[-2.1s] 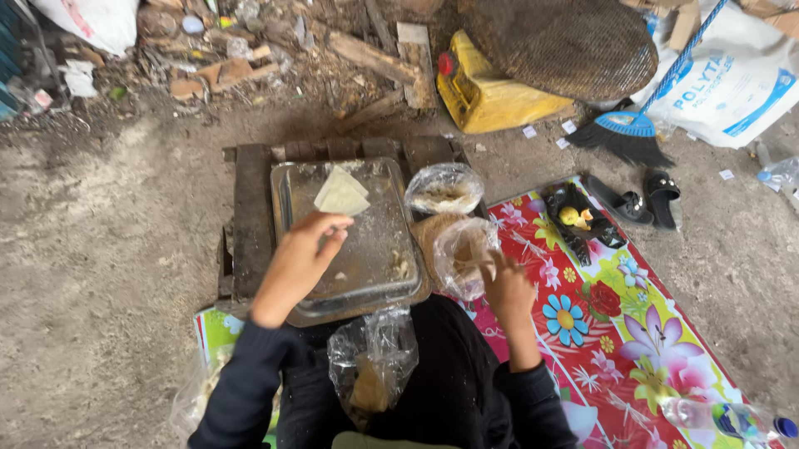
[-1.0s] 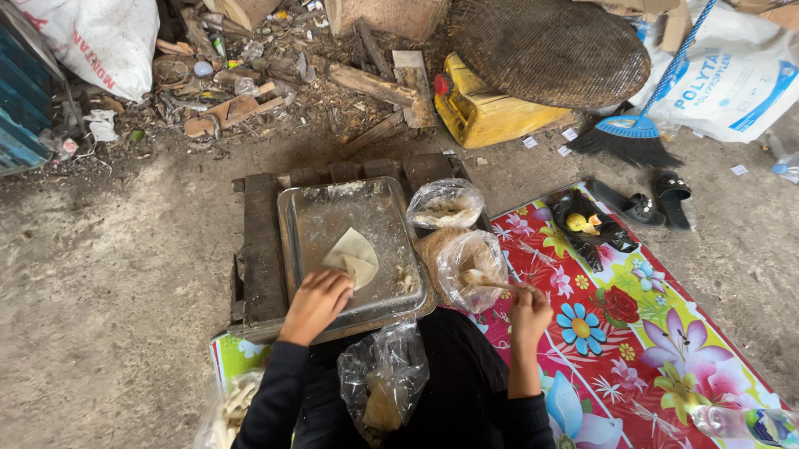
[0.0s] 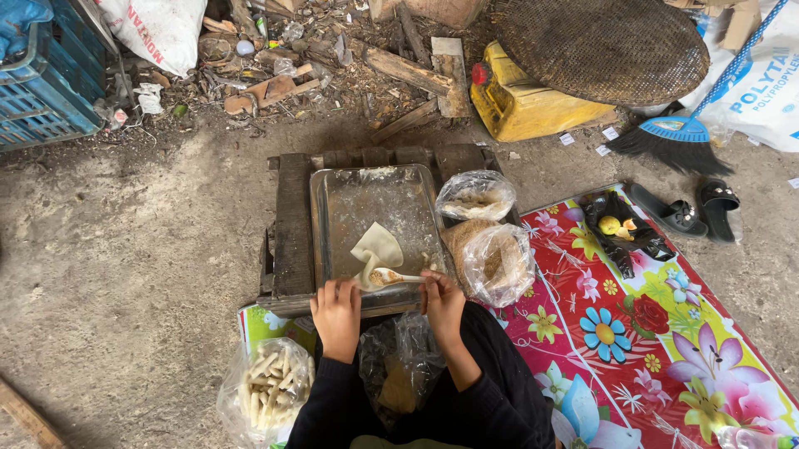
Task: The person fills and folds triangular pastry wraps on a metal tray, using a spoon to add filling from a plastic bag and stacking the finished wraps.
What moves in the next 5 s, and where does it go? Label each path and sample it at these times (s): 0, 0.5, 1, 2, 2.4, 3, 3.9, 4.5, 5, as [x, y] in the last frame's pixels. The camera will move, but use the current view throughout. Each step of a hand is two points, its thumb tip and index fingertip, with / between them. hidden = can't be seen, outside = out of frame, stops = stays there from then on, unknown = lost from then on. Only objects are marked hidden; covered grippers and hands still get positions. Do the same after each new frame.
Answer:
small pale spoon: [397, 277] [397, 280] [399, 269] [379, 244] [384, 238] [450, 237] [411, 268] [511, 271] [504, 267]
triangular pastry wrapper: [376, 257] [376, 257] [376, 257] [376, 257] [376, 257] [409, 231] [405, 268] stops
triangular pastry wrapper: [377, 247] [378, 245] [362, 216] [353, 201] stops
left hand: [356, 290]/[351, 282] [362, 245]/[359, 241] [344, 218]/[350, 208] [341, 207]/[339, 198] [339, 242]/[328, 241] [393, 243]/[393, 235] [372, 276]/[372, 263] [393, 279]/[397, 273] [391, 289]/[397, 279]
right hand: [429, 278]/[422, 275] [431, 279]/[424, 275] [435, 268]/[426, 266] [410, 240]/[403, 236] [419, 237]/[411, 232] [488, 248]/[480, 244] [446, 279]/[441, 269] [545, 280]/[544, 276] [447, 293]/[451, 288]

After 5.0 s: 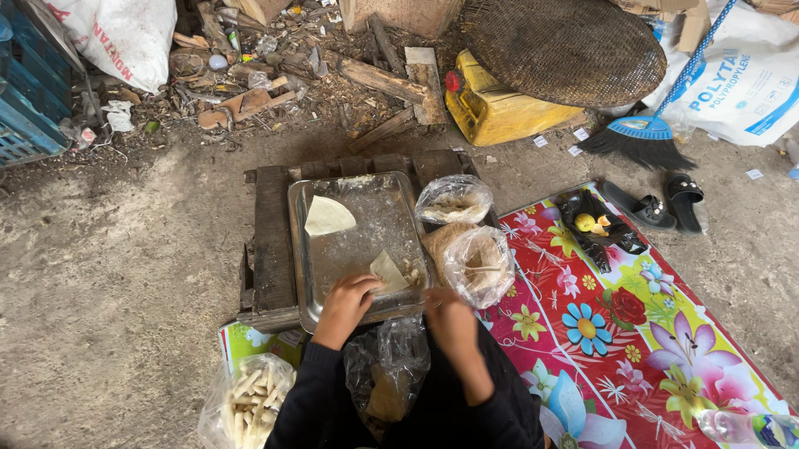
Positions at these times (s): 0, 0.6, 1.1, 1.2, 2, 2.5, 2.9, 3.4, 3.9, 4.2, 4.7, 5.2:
triangular pastry wrapper: [388, 276] [381, 274] [381, 267] [381, 267] [379, 262] [380, 260] [380, 260] [378, 251] [380, 250] [385, 252] [356, 268] hidden
left hand: [374, 296]/[379, 286] [373, 299]/[375, 287] [373, 273]/[373, 270] [375, 267]/[375, 263] [371, 265]/[376, 260] [372, 265]/[374, 259] [376, 264]/[374, 259] [377, 257]/[375, 255] [376, 257]/[376, 247] [383, 259]/[381, 249] [357, 278]/[349, 261] [282, 368]/[269, 352]
right hand: [429, 296]/[433, 291] [385, 302]/[385, 283] [386, 274]/[386, 268] [387, 271]/[387, 267] [382, 266]/[382, 258] [384, 270]/[384, 261] [385, 265]/[387, 252] [386, 256]/[384, 251] [390, 254]/[386, 251] [396, 252]/[393, 241] [495, 273]/[496, 259] [494, 288]/[500, 271]

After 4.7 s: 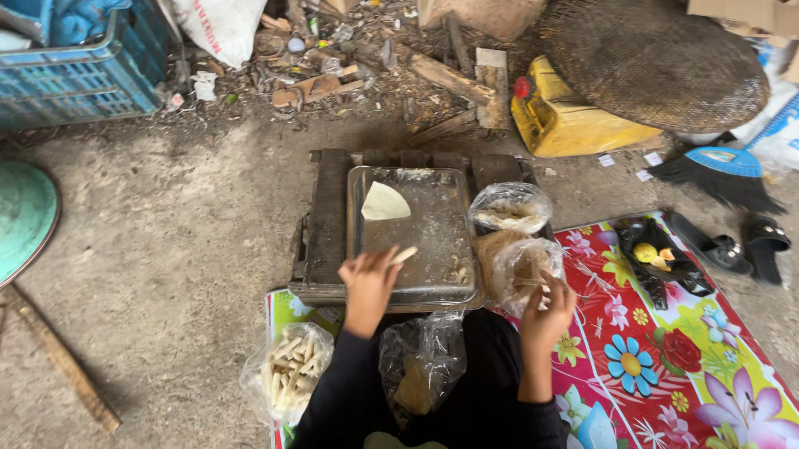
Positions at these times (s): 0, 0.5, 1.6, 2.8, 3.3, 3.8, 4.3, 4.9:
small pale spoon: [532, 282] [534, 284] [538, 284] [545, 296] [452, 280] [531, 291] [534, 295] [482, 281]
triangular pastry wrapper: [385, 203] [385, 203] [448, 233] [444, 269] stops
left hand: [399, 267]/[394, 249] [317, 339]/[307, 321] [432, 217]/[440, 204] [419, 277]/[419, 274] [407, 290]/[409, 285] [417, 291]/[422, 276] [423, 296]/[426, 276] [423, 294]/[426, 275]
right hand: [540, 287]/[544, 273] [535, 302]/[545, 286] [538, 292]/[541, 288] [578, 313]/[570, 310] [481, 287]/[479, 286] [536, 300]/[536, 295] [558, 301]/[554, 299] [518, 291]/[513, 290]

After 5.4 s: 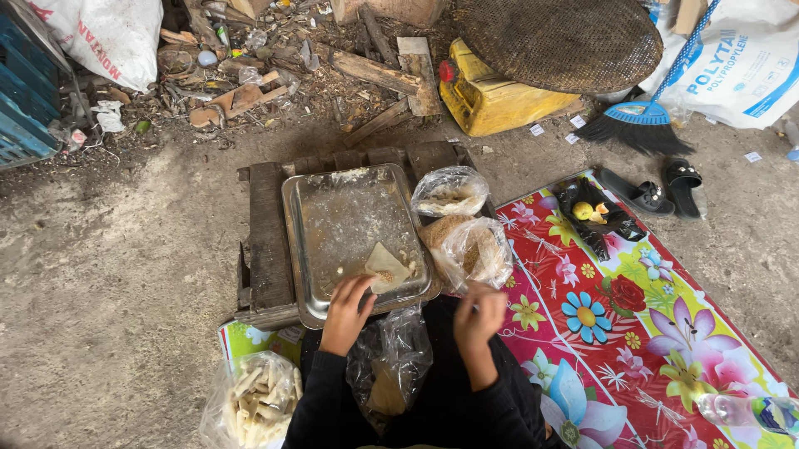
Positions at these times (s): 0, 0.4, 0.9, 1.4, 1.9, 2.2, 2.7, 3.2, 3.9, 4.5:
triangular pastry wrapper: [386, 268] [385, 269] [376, 274] [378, 266] [379, 259] [377, 258] [377, 256] [377, 253] stops
left hand: [375, 296]/[372, 277] [376, 299]/[380, 279] [377, 299]/[375, 282] [373, 275]/[374, 270] [372, 267]/[374, 262] [373, 272]/[373, 268] [372, 266]/[370, 265] [373, 265]/[373, 263] [372, 260]/[374, 252] [374, 259]/[373, 248]
right hand: [469, 287]/[468, 288] [461, 282]/[475, 265] [383, 298]/[388, 278] [382, 273]/[385, 269] [380, 267]/[380, 263] [385, 264]/[386, 263] [385, 259]/[385, 257] [383, 258]/[384, 255] [386, 254]/[380, 246] [387, 252]/[383, 248]

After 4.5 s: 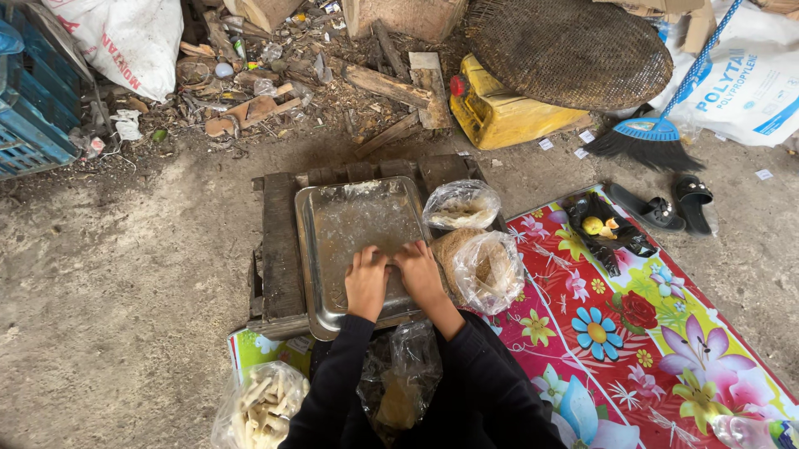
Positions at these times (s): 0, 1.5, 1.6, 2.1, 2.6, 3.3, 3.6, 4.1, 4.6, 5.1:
triangular pastry wrapper: [391, 261] [421, 317] [414, 320] [304, 391] [273, 422] hidden hidden hidden hidden hidden
clear plastic bag of wrappers: [399, 375] [399, 375] [399, 375] [399, 375] [402, 394] [409, 385] [395, 383] [385, 382] stops
stack of triangular pastry wrappers: hidden hidden hidden hidden [402, 412] [402, 412] [365, 404] stops
left hand: [388, 271]/[386, 260] [409, 327]/[421, 323] [402, 328]/[413, 324] [300, 393]/[294, 394] [272, 424]/[269, 421] [381, 382]/[376, 379] [340, 374]/[341, 365] [338, 369]/[348, 356] [337, 372]/[333, 346] [321, 373]/[312, 346]
right hand: [400, 265]/[396, 260] [442, 339]/[425, 319] [455, 328]/[440, 304] [453, 340]/[440, 331] [416, 383]/[421, 378] [422, 370]/[425, 362] [419, 395]/[405, 375] [369, 402]/[365, 381] [373, 401]/[363, 384] [375, 397]/[364, 385]

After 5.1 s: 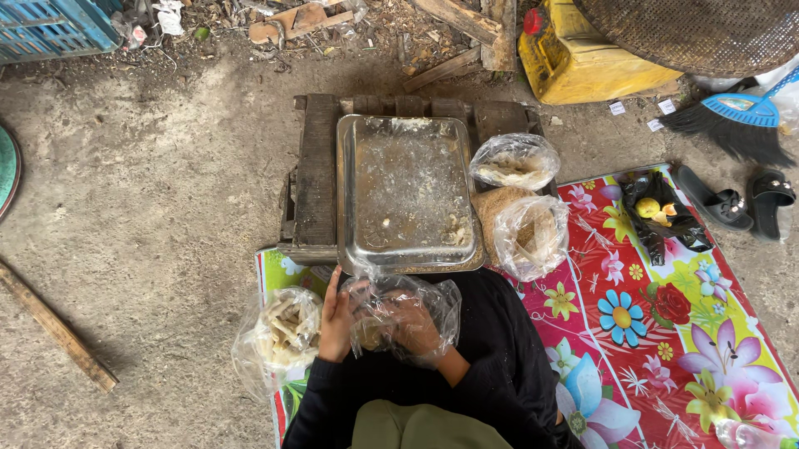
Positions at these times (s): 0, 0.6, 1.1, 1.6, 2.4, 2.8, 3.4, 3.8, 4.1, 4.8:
clear plastic bag of wrappers: [399, 317] [378, 308] [390, 310] [407, 306] stops
stack of triangular pastry wrappers: [373, 329] [447, 301] [480, 293] [409, 268] [393, 219] [395, 208] [382, 220] stops
triangular pastry wrapper: hidden hidden hidden hidden hidden hidden [390, 169] [386, 169] [377, 171] [366, 161]
left hand: [343, 293]/[338, 268] [311, 293]/[319, 285] [339, 290]/[335, 271] [394, 281]/[393, 244] [380, 211]/[374, 201] [399, 191]/[401, 186] [401, 133]/[386, 108] [374, 157]/[370, 149] [364, 157]/[361, 152] [363, 155]/[364, 128]
right hand: [389, 326]/[381, 313] [455, 307]/[452, 298] [489, 307]/[485, 289] [426, 274]/[420, 264] [397, 216]/[398, 196] [406, 183]/[406, 181] [421, 130]/[428, 120] [421, 149]/[419, 127] [405, 163]/[399, 147] [403, 151]/[398, 131]

